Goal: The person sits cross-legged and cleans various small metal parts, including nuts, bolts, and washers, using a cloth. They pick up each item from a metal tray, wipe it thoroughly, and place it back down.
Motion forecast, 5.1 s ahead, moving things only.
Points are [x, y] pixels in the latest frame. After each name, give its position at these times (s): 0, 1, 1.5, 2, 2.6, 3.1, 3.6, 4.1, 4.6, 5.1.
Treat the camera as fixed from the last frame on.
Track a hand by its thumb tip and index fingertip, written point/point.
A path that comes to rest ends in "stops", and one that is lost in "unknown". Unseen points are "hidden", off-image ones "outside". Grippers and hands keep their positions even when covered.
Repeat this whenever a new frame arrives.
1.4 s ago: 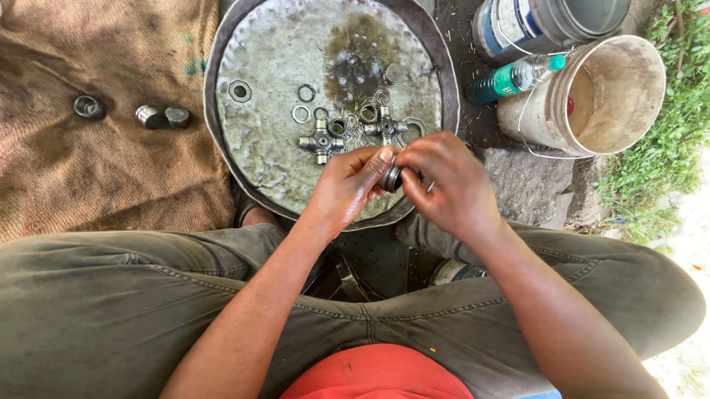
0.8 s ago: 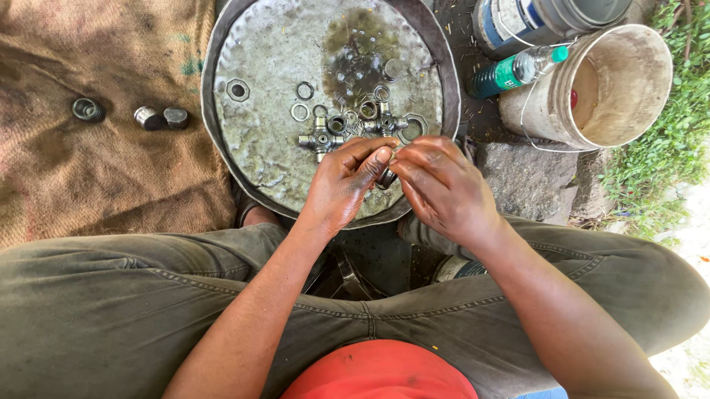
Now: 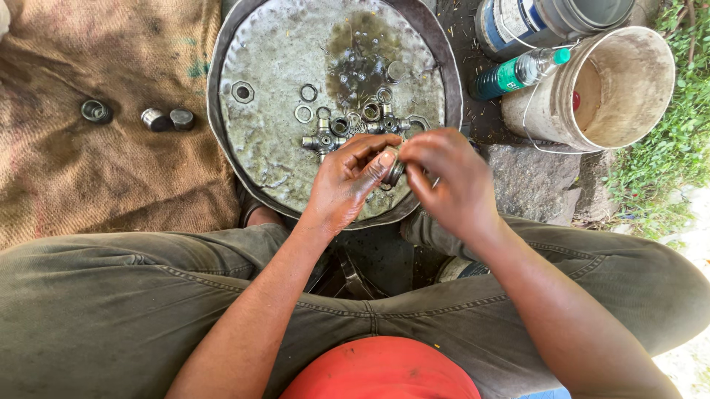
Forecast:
left hand: [390, 156]/[398, 142] [392, 156]/[405, 148] [389, 149]/[405, 136] [390, 152]/[406, 137] [392, 152]/[407, 148] [386, 153]/[404, 143] [401, 147]/[416, 156] [390, 150]/[409, 139] [395, 153]/[409, 155] [395, 155]/[409, 155]

